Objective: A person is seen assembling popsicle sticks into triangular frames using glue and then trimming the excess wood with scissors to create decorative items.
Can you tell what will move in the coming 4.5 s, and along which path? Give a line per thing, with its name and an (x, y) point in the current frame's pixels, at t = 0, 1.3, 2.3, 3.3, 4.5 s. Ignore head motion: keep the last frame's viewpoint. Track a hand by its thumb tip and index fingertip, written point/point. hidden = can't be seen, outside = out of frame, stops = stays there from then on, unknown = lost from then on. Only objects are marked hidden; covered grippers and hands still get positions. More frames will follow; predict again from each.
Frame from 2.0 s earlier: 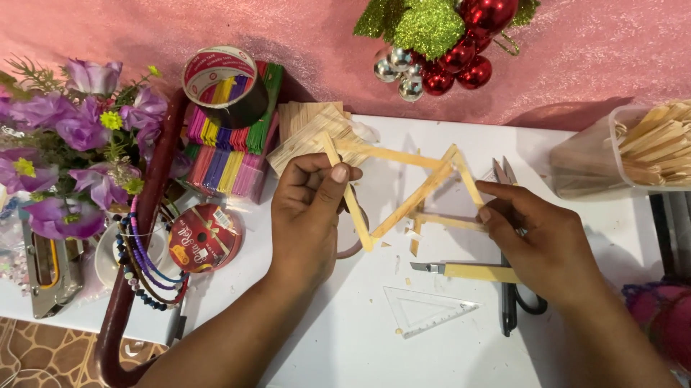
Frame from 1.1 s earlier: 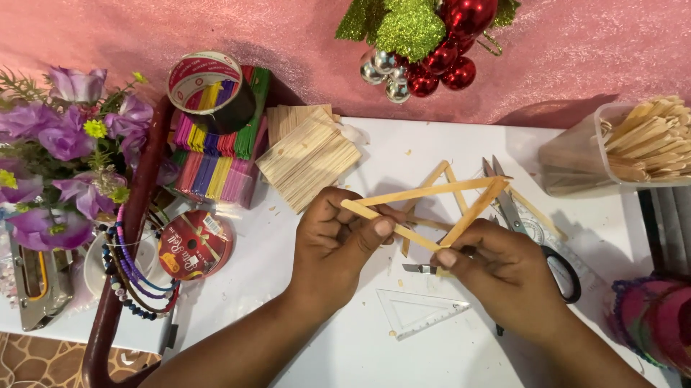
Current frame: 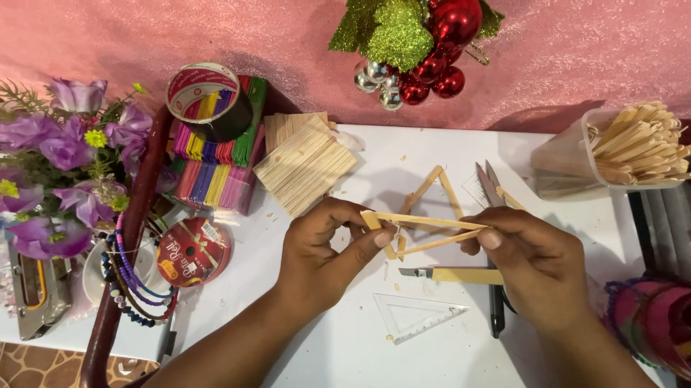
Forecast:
larger popsicle stick triangle: (419, 231) (427, 236) (425, 235) (428, 269) (426, 264)
left hand: (388, 234)/(372, 230) (393, 262)/(387, 259) (391, 264)/(382, 263) (415, 264)/(418, 253) (402, 256)/(407, 252)
right hand: (486, 236)/(472, 229) (485, 248)/(500, 238) (470, 247)/(489, 237) (454, 261)/(450, 218) (433, 262)/(428, 251)

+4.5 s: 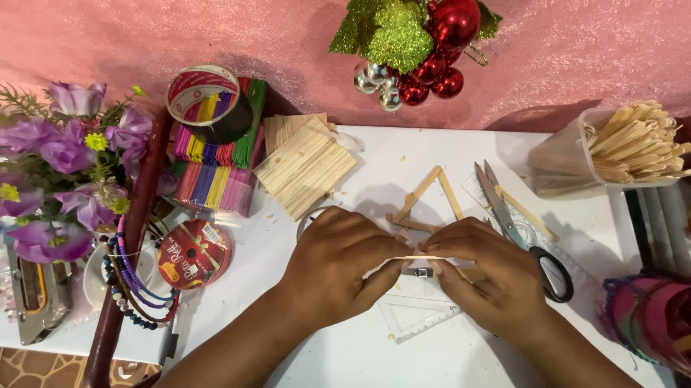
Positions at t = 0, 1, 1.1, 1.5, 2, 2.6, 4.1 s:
larger popsicle stick triangle: (426, 264) (333, 208) (332, 206) (345, 212) (365, 208) (367, 206) (382, 222)
small white glue bottle: (349, 141) (328, 132) (330, 130) (414, 172) (514, 214) (553, 202) (536, 231)
left hand: (403, 257)/(408, 252) (349, 216)/(344, 231) (347, 216)/(345, 230) (360, 229)/(355, 244) (375, 225)/(377, 230) (374, 222)/(379, 220) (388, 226)/(391, 228)
right hand: (434, 262)/(429, 252) (339, 145)/(329, 116) (338, 143)/(334, 125) (428, 174)/(407, 159) (511, 234)/(518, 210) (551, 229)/(547, 211) (536, 249)/(515, 242)

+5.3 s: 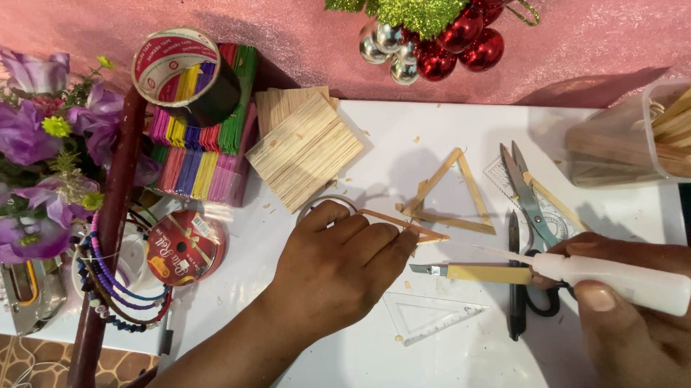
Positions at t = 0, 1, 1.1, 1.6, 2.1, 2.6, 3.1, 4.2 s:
larger popsicle stick triangle: (395, 226) (396, 228) (412, 240) (418, 294) (406, 258) (400, 217) (381, 201) (420, 240)
small white glue bottle: (613, 280) (651, 253) (666, 235) (684, 225) (676, 250) (682, 209) (642, 184) (559, 190)
left hand: (409, 234)/(406, 234) (405, 238)/(408, 236) (411, 244)/(413, 249) (416, 274)/(418, 268) (396, 224)/(399, 224) (367, 191)/(372, 184) (346, 177)/(344, 178) (382, 214)/(382, 215)
right hand: (591, 280)/(553, 254) (673, 266)/(642, 239) outside/(658, 218) outside/(654, 207) (678, 259)/(654, 226) (687, 216)/(648, 193) (639, 192)/(636, 165) (554, 190)/(564, 186)

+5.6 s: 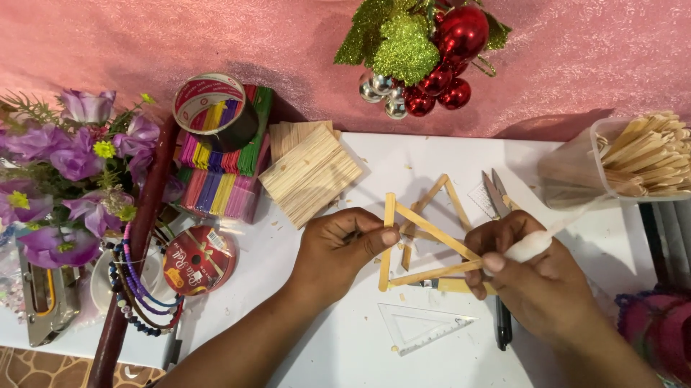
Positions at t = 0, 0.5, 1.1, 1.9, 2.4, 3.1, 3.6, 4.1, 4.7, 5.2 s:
larger popsicle stick triangle: (419, 250) (419, 251) (455, 207) (441, 240) (410, 254) (406, 244) (401, 232) (412, 249) (405, 247) (387, 233)
small white glue bottle: (528, 247) (525, 252) (555, 235) (546, 234) (524, 233) (502, 240) (494, 231) (520, 235) (498, 224) (415, 233)
left hand: (394, 234)/(387, 239) (398, 240)/(389, 247) (400, 242)/(399, 231) (407, 260)/(408, 249) (402, 260)/(401, 254) (399, 252)/(399, 246) (372, 225)/(361, 216) (392, 247)/(379, 236) (379, 235)/(380, 221) (359, 226)/(348, 203)
right hand: (486, 262)/(502, 251) (476, 263)/(501, 254) (503, 240)/(529, 234) (499, 240)/(519, 237) (503, 246)/(503, 232) (487, 252)/(488, 245) (481, 236)/(484, 229) (511, 247)/(520, 223) (489, 229)/(498, 214) (422, 229)/(427, 204)

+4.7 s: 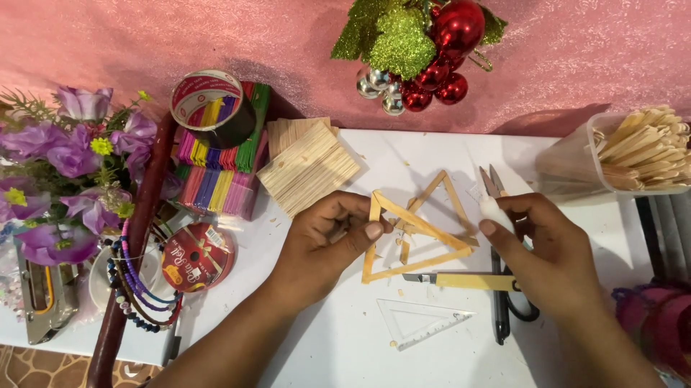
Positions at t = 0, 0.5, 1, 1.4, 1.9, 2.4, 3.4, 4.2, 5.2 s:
larger popsicle stick triangle: (404, 240) (386, 227) (386, 210) (413, 218) (427, 230) (364, 203) (346, 202) (335, 200) (356, 228)
small white glue bottle: (496, 217) (413, 225) (380, 209) stops
black-handled scissors: (512, 232) (512, 232) (512, 232) (512, 232) (512, 232) (512, 232) (515, 260) hidden (407, 342)
yellow utility knife: (474, 281) (474, 281) (474, 281) (474, 281) (474, 281) (478, 282) (404, 315) stops
left hand: (378, 229)/(379, 215) (358, 220)/(347, 197) (350, 211)/(332, 180) (372, 219)/(366, 220) (413, 267)/(422, 264) (403, 256)/(400, 241) (388, 255)/(376, 244) (399, 244)/(377, 233) (417, 256)/(399, 255)
right hand: (488, 223)/(497, 209) (421, 224)/(425, 199) (464, 182)/(457, 161) (425, 235)/(425, 238) (436, 236)/(451, 261) (510, 307)/(529, 281) (522, 296)/(543, 257) outside/(443, 304) (449, 365)/(428, 296)

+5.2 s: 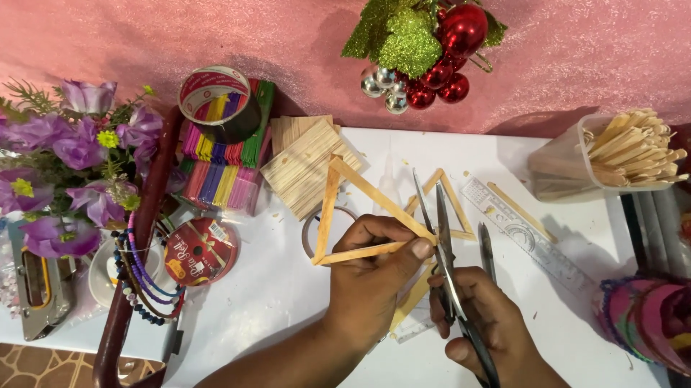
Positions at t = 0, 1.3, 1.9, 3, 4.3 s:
larger popsicle stick triangle: (363, 220) (417, 222) (458, 283) (454, 310) (447, 302)
black-handled scissors: (451, 286) (532, 241) (582, 258) (492, 285) (480, 284)
left hand: (422, 246)/(404, 245) (449, 272)/(423, 251) (446, 268)/(446, 256) (451, 281)/(452, 266) (443, 269)/(443, 260)
right hand: (454, 347)/(431, 285) (485, 291)/(507, 246) (505, 297)/(532, 266) (491, 351)/(477, 331) (475, 338)/(467, 313)

